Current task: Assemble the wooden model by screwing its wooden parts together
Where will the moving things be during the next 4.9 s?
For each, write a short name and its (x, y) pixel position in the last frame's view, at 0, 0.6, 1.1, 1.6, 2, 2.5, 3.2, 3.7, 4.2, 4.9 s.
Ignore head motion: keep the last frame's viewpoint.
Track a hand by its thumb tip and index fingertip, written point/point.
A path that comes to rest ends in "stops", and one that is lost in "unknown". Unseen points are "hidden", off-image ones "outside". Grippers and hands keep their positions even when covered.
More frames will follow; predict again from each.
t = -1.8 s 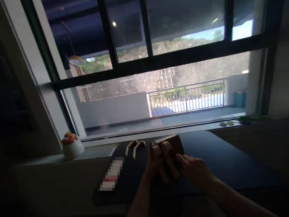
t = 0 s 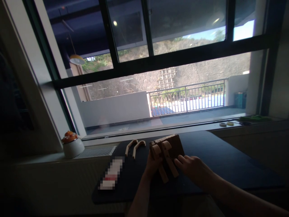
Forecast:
black-handled screwdriver: (177, 158) (178, 157) hidden hidden hidden hidden (185, 155) (183, 156) (179, 157) hidden
right hand: (186, 165)/(179, 167) (184, 161)/(179, 158) (178, 159)/(183, 164) (181, 161)/(179, 163) (184, 161)/(177, 157) (178, 160)/(181, 163) (180, 154)/(181, 155) (180, 156)/(177, 154) (178, 157)/(174, 155) (183, 163)/(176, 164)

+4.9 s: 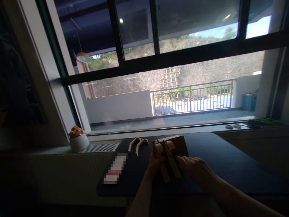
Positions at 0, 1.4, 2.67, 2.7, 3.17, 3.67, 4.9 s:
brown wooden board with two pale wooden legs: (171, 155) (171, 155) (171, 155) (171, 155) (171, 156) (171, 155) (167, 164)
black-handled screwdriver: hidden hidden hidden hidden hidden (186, 161) (156, 145)
left hand: (166, 157)/(161, 147) (166, 158)/(161, 148) (166, 158)/(161, 147) (166, 158)/(161, 147) (166, 157)/(161, 147) (166, 157)/(161, 147) (164, 157)/(163, 154)
right hand: (186, 163)/(179, 163) (182, 160)/(183, 162) (182, 159)/(184, 162) (182, 159)/(184, 162) (189, 163)/(183, 164) (188, 164)/(182, 159) (156, 142)/(159, 144)

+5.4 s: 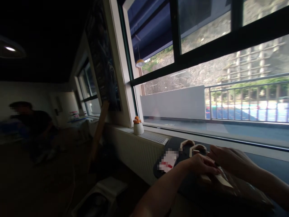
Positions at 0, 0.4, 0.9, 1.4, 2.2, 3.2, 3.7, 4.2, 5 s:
brown wooden board with two pale wooden legs: (230, 186) (232, 184) (231, 183) (229, 182) (228, 179) (229, 178) (228, 180) (227, 180) (225, 180)
black-handled screwdriver: (210, 156) (213, 156) (216, 158) (215, 156) (217, 156) (215, 155) (214, 158) stops
left hand: (221, 174)/(220, 170) (220, 172)/(222, 171) (221, 170)/(220, 173) (224, 171)/(222, 172) (221, 171)/(222, 173) (221, 168)/(222, 171) (219, 169)/(221, 172) (223, 170)/(222, 174) (222, 170)/(222, 174)

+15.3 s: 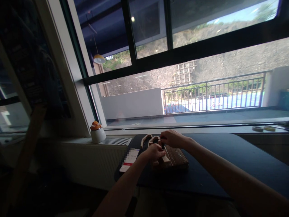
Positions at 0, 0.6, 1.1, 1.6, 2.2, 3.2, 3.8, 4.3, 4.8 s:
black-handled screwdriver: (163, 145) (162, 145) (163, 145) (163, 146) (163, 145) (162, 143) (164, 145) (174, 132) (185, 147)
left hand: (166, 154)/(162, 158) (166, 153)/(161, 158) (166, 152)/(161, 157) (165, 152)/(162, 157) (165, 152)/(162, 157) (165, 153)/(162, 158) (165, 153)/(163, 158) (153, 147)/(153, 149) (157, 145)/(155, 141)
right hand: (161, 143)/(161, 139) (160, 142)/(160, 138) (159, 143)/(159, 138) (160, 143)/(159, 138) (161, 141)/(161, 137) (160, 140)/(159, 138) (159, 141)/(159, 139) (166, 133)/(168, 135) (182, 147)/(183, 151)

